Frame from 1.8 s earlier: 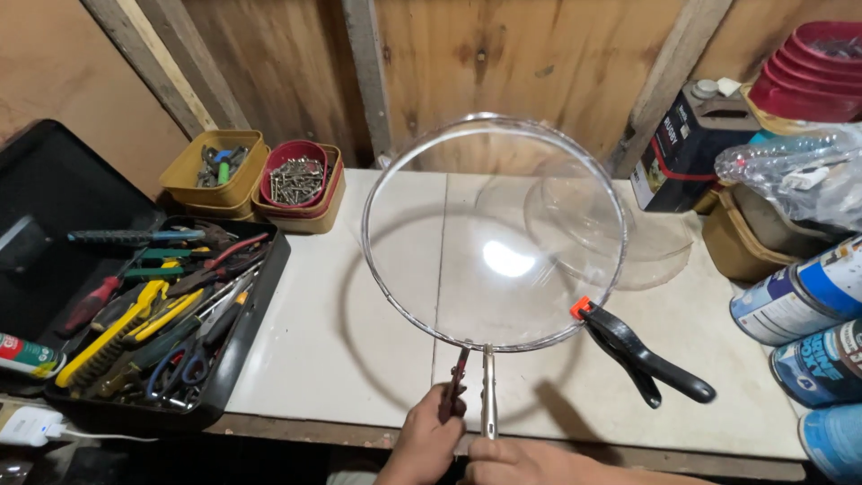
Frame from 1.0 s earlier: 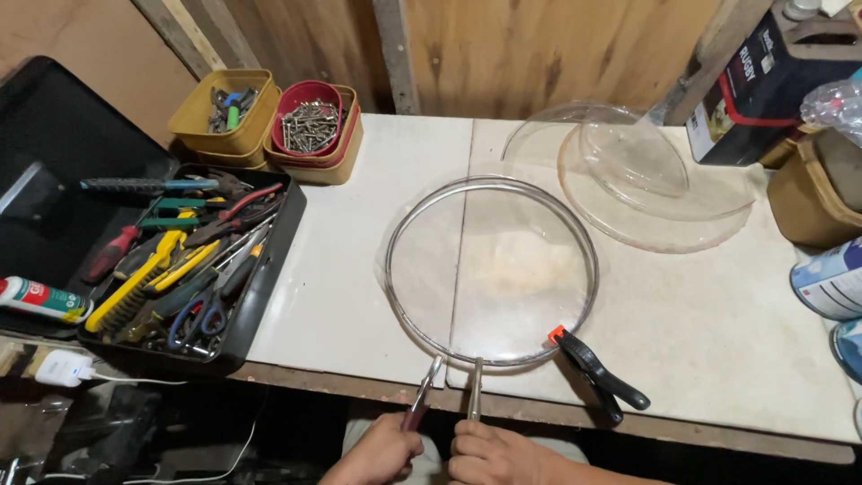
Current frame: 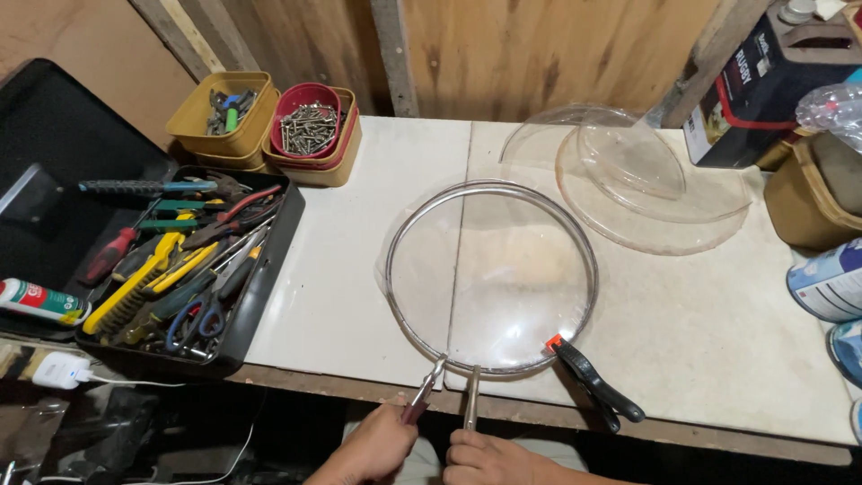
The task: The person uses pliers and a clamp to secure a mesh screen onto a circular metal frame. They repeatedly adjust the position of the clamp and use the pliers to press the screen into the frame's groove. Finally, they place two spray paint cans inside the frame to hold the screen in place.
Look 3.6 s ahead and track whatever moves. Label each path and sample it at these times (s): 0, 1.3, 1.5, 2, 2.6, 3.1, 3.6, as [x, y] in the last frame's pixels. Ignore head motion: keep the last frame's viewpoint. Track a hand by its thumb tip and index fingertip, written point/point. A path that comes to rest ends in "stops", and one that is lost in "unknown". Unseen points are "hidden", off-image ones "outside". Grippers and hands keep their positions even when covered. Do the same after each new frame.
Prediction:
left hand: [405, 432]/[401, 437] [415, 439]/[409, 442] [409, 434]/[408, 439] [415, 444]/[410, 445] [417, 438]/[411, 450] [408, 444]/[407, 454] [398, 442]/[398, 454]

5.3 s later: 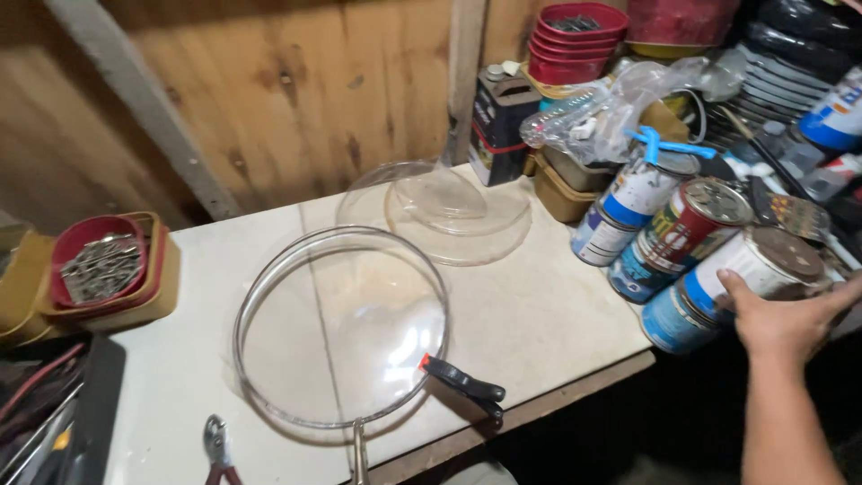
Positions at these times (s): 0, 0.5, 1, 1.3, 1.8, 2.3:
round metal frame with clear sheet: hidden [340, 314] [326, 253] [290, 220] [324, 280] [344, 304]
silver locking pliers: hidden [360, 454] [348, 420] [321, 403] [347, 440] [367, 453]
black spring clamp with orange tips: hidden [462, 377] [462, 326] [444, 302] [461, 344] [475, 369]
white and blue paint can with rusty lid: [752, 272] [739, 286] [580, 358] [438, 434] [324, 360] [309, 337]
right hand: [726, 271]/[854, 272] [738, 271]/[747, 278] [565, 393]/[638, 330] [485, 397]/[470, 376] [349, 384]/[377, 330] [424, 431]/[421, 423]

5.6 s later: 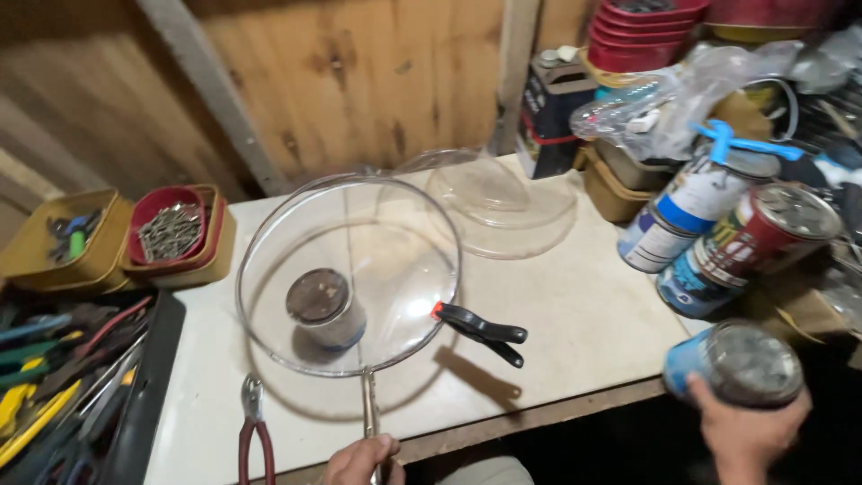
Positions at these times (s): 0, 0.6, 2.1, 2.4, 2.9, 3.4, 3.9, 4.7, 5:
round metal frame with clear sheet: [349, 273] [334, 243] [362, 278] [350, 281] [349, 285] [348, 283] [350, 284] [360, 285] [360, 284]
silver locking pliers: [370, 414] [356, 398] [374, 425] [360, 448] [330, 432] [342, 412] [344, 433] [360, 457] [384, 464]
black spring clamp with orange tips: [478, 330] [478, 305] [479, 347] [477, 338] [476, 340] [476, 337] [473, 349] [465, 377] [465, 375]
light blue paint can: [733, 366] [421, 377] [405, 293] stops
left hand: [386, 432]/[407, 455] [373, 421]/[388, 440] [399, 479]/[404, 448] outside/[394, 452] [351, 442]/[351, 442] [367, 439]/[322, 409] [361, 473]/[325, 429] outside/[366, 446] outside/[377, 451]
right hand: [691, 374]/[783, 377] [419, 415]/[435, 357] [410, 357]/[410, 349] [409, 354]/[407, 344] [429, 341]/[414, 346] [428, 353]/[416, 357] [409, 365]/[412, 358] [393, 366]/[396, 372] [394, 366]/[398, 370]

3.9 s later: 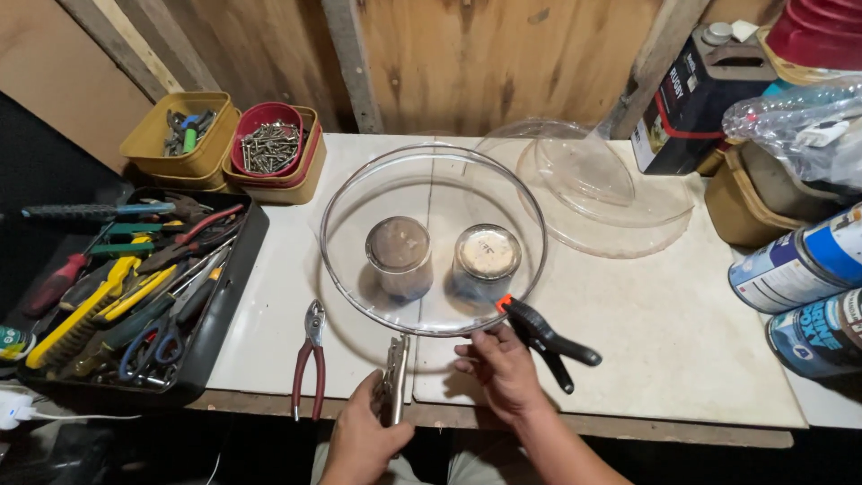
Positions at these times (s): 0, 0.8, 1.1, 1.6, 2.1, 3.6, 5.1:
silver locking pliers: [396, 381] [407, 408] [426, 421] [437, 406] [444, 405] stops
black spring clamp with orange tips: [544, 339] [529, 364] [529, 363] [527, 364] [524, 370] stops
left hand: [406, 424]/[378, 371] [412, 465]/[413, 399] [419, 451]/[420, 406] [435, 475]/[435, 380] [451, 469]/[455, 414] [447, 448]/[445, 435] [448, 449]/[451, 432]
right hand: [474, 336]/[476, 330] [458, 332]/[458, 339] [459, 332]/[461, 338] [457, 332]/[460, 355] [457, 334]/[460, 357] [455, 339]/[458, 367] [455, 343]/[453, 364]

